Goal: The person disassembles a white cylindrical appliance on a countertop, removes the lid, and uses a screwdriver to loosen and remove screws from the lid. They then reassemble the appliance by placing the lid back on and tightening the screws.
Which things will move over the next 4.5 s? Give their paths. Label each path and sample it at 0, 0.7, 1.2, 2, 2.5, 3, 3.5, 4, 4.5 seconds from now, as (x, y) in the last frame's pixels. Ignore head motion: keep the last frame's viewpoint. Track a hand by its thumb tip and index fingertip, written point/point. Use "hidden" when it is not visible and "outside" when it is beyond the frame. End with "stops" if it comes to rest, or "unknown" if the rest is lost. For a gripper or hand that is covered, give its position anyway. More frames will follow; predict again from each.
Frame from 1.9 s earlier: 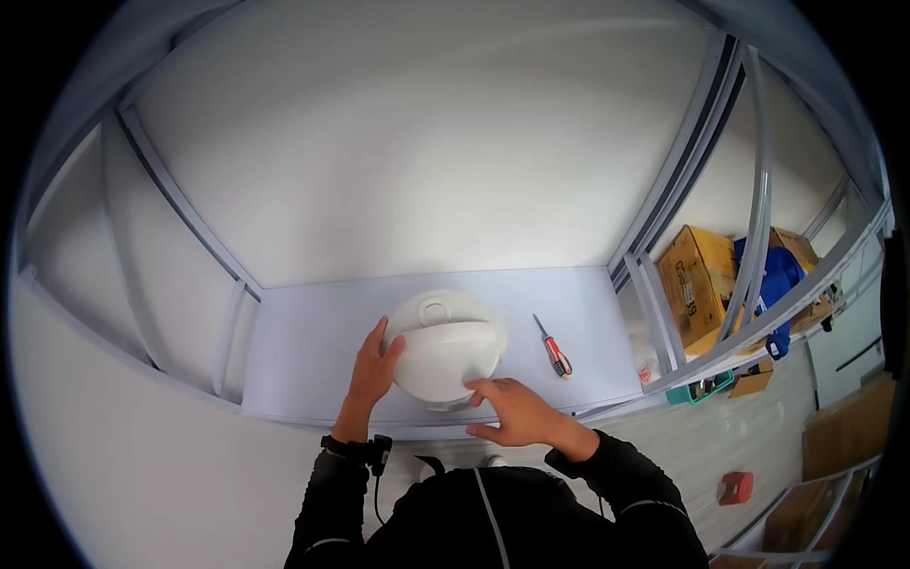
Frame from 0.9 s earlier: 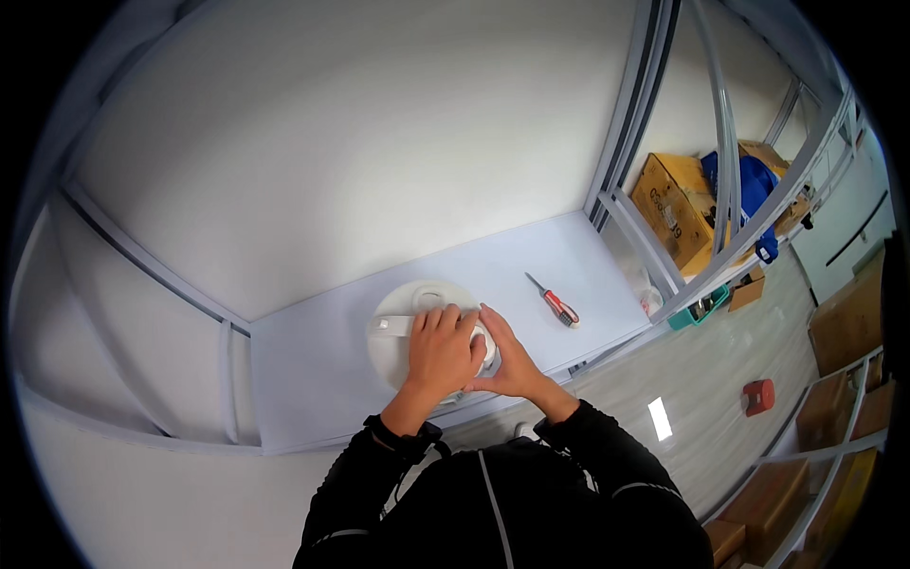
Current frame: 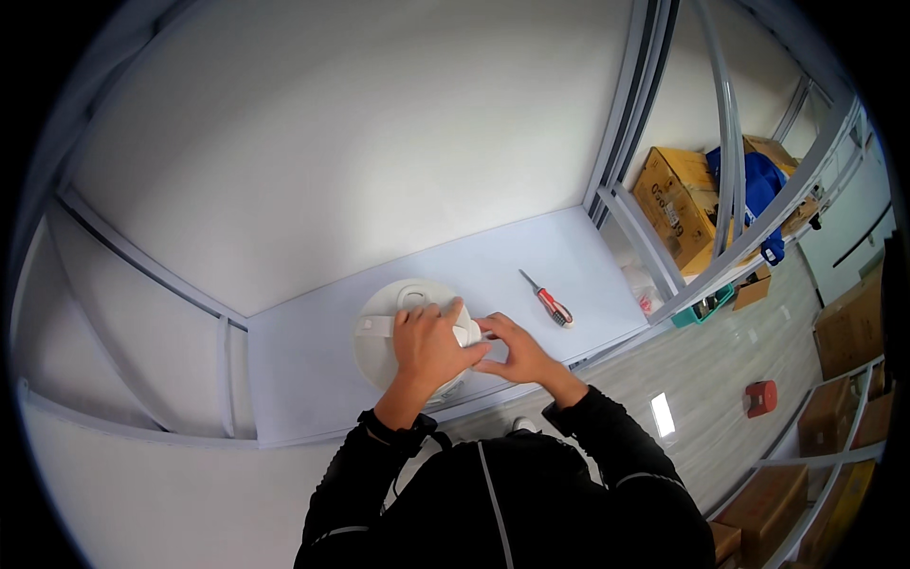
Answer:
white round appliance lid: (414, 336) (414, 336) (414, 336) (414, 340) (413, 337) (408, 327) (371, 331) (343, 343) (386, 334)
red-handled screwdriver: (546, 299) (534, 310) (534, 342) (526, 344) (521, 336) (511, 333) (487, 328) (477, 322) (511, 298)
short red wire: hidden hidden hidden hidden hidden hidden hidden (367, 352) (454, 335)
left hand: (482, 348)/(458, 302) (473, 334)/(454, 304) (471, 333)/(454, 306) (472, 363)/(454, 306) (466, 365)/(454, 302) (458, 357)/(439, 292) (427, 365)/(381, 304) (406, 388)/(309, 341) (326, 394)/(315, 339)
right hand: (475, 371)/(472, 324) (547, 331)/(546, 312) (539, 349)/(542, 346) (525, 340)/(527, 354) (523, 344)/(523, 337) (515, 341)/(519, 332) (493, 338)/(497, 330) (474, 339)/(487, 337) (495, 309)/(495, 321)

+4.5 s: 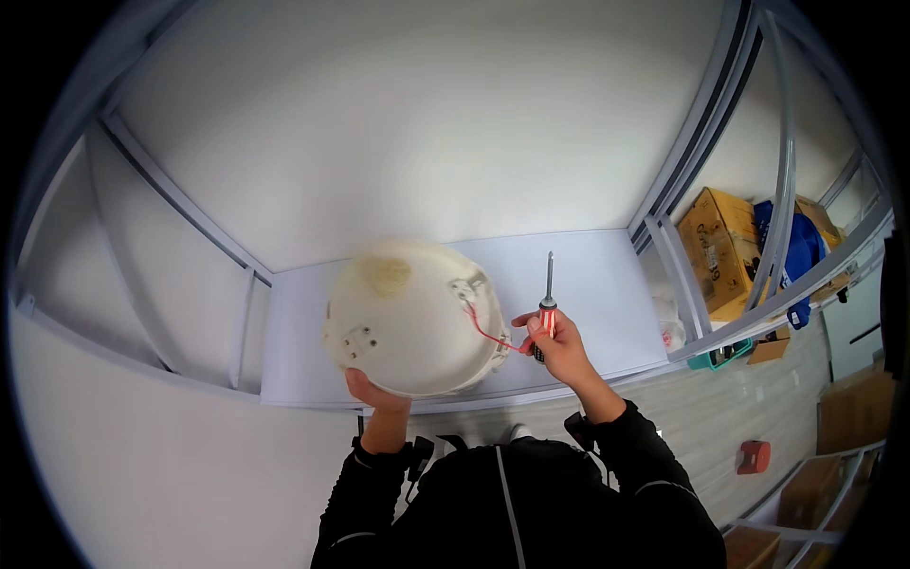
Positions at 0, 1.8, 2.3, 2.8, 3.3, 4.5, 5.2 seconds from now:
white round appliance lid: (415, 319) (548, 322) (550, 338) (538, 345) (541, 344) (547, 332) (547, 332)
red-handled screwdriver: (547, 309) (628, 286) (607, 302) (589, 323) (613, 318) (605, 331) (606, 332)
short red wire: (485, 334) (598, 350) (598, 366) (581, 386) (587, 382) stops
left hand: (345, 368)/(344, 310) (462, 357)/(470, 339) (577, 355)/(580, 335) (579, 369)/(573, 340) (580, 367)/(577, 343) (579, 363)/(585, 342) (580, 365)/(585, 345)
right hand: (528, 316)/(525, 328) (601, 305)/(610, 311) (588, 324)/(595, 326) (573, 342)/(577, 345) (606, 342)/(617, 335) (607, 329)/(624, 320) (609, 330)/(625, 323)

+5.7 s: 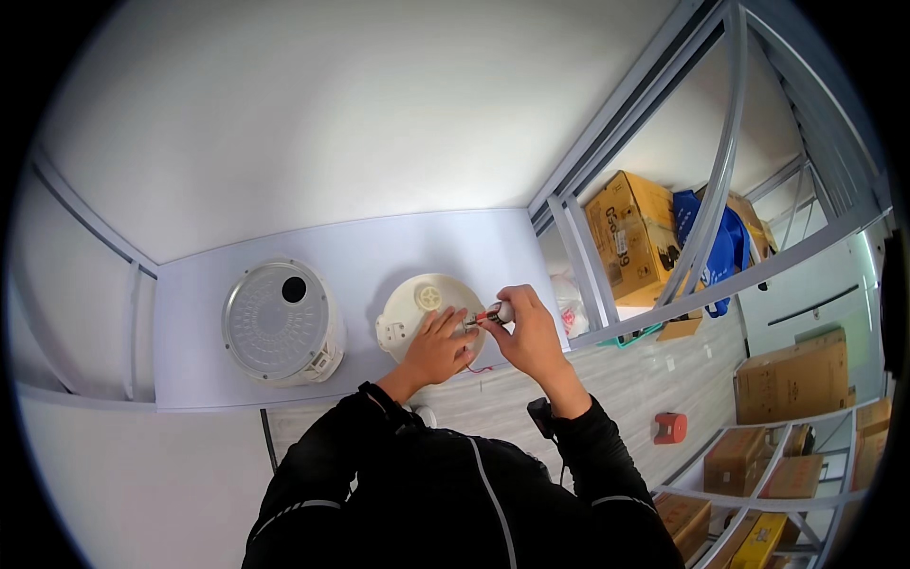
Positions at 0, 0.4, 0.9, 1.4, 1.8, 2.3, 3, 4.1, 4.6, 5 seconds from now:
left hand: (469, 354)/(477, 332) (469, 354)/(477, 333) (469, 354)/(476, 333) (468, 352)/(476, 333) (468, 352)/(475, 332) (468, 353)/(475, 333) (464, 352)/(475, 334) (456, 350)/(476, 332) (454, 342)/(474, 332) (456, 340)/(473, 331)

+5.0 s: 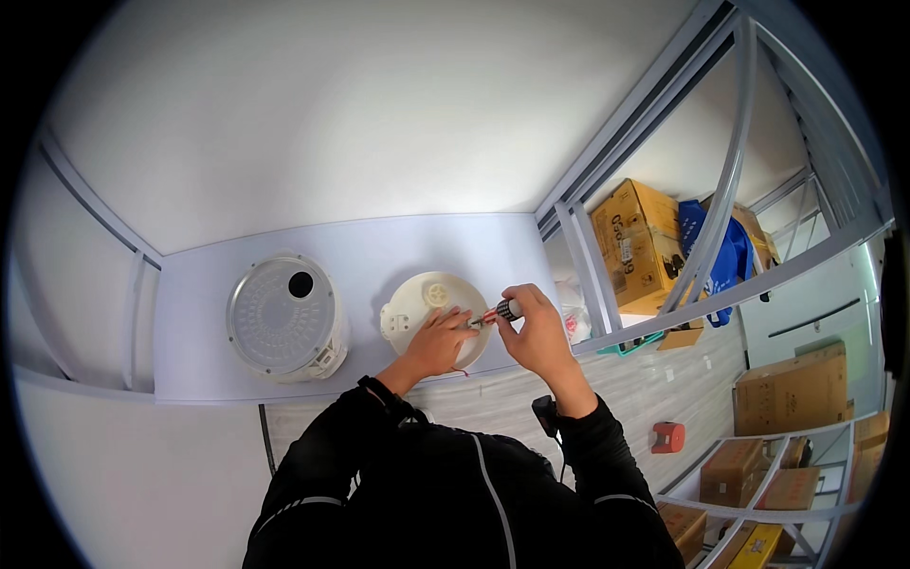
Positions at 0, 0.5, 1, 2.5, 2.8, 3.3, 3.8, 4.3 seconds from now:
red-handled screwdriver: (493, 314) (522, 306) (507, 351) hidden (520, 362) (520, 362) (520, 362) hidden
short red wire: (461, 370) (461, 370) (461, 370) (506, 312) stops
left hand: (459, 342)/(477, 333) (461, 340)/(475, 335) (456, 337)/(472, 327) (453, 347)/(455, 312) (454, 348)/(445, 298) (452, 349)/(447, 303) (452, 351)/(450, 312) (449, 351)/(453, 318)
right hand: (504, 318)/(508, 296) (538, 306)/(550, 282) (495, 354)/(500, 346) (490, 333)/(495, 334) (464, 337)/(465, 336) (457, 335)/(457, 332) (457, 344)/(454, 332) (482, 324)/(482, 321)

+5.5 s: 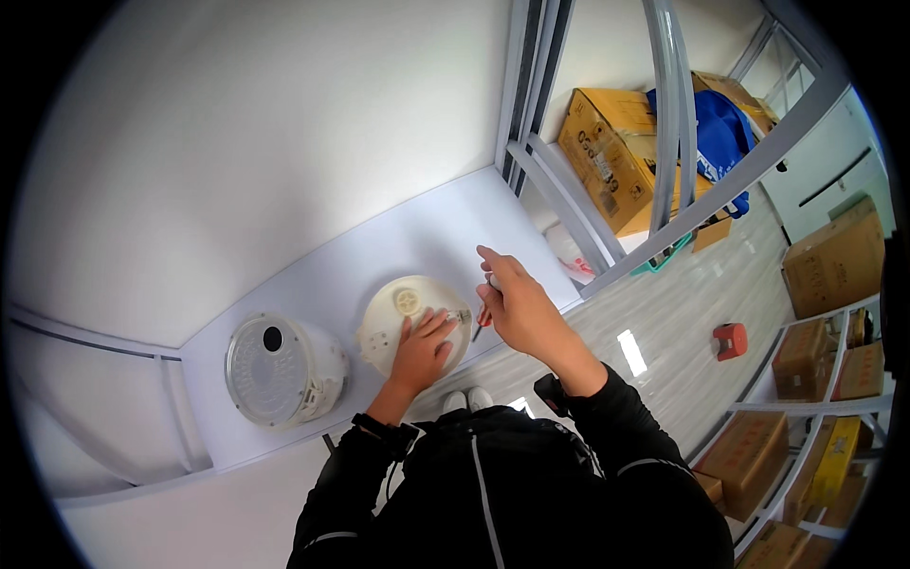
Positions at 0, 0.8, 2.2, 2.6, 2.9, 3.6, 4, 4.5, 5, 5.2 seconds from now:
red-handled screwdriver: (485, 313) (460, 307) (436, 301) (435, 306) (435, 302) (437, 296) (444, 305) stops
right hand: (487, 289)/(481, 259) (461, 297)/(456, 289) (430, 303)/(423, 279) (435, 298)/(436, 278) (425, 297)/(426, 274) (432, 309)/(439, 290) (436, 308)/(444, 283) (427, 313)/(430, 293) (455, 307)/(462, 289) (439, 313)/(444, 285)

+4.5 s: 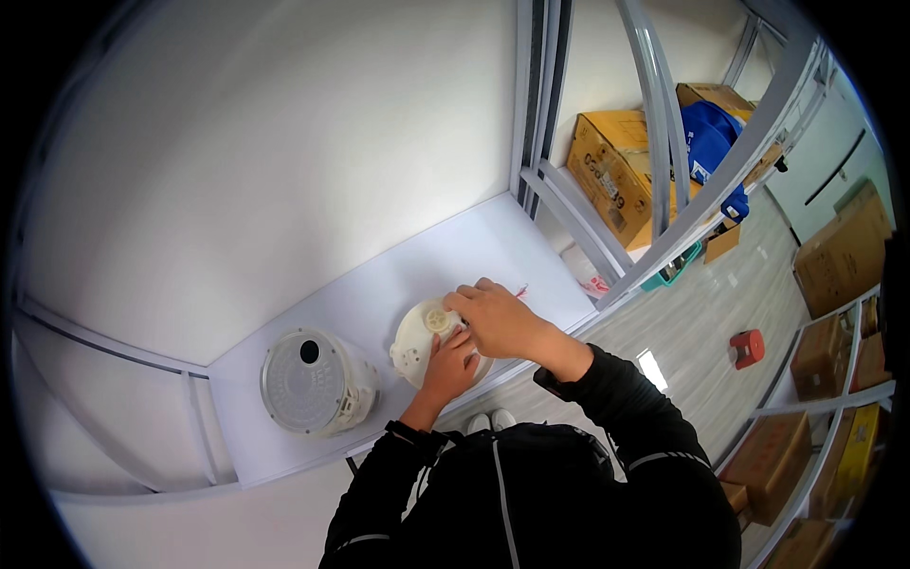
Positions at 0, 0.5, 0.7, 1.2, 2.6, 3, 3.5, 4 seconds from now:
right hand: (454, 327)/(455, 308) (478, 322)/(484, 305) (464, 327)/(468, 301) (456, 329)/(461, 303) (475, 320)/(469, 303) (477, 329)/(475, 307) (479, 320)/(478, 302) (467, 324)/(461, 301)

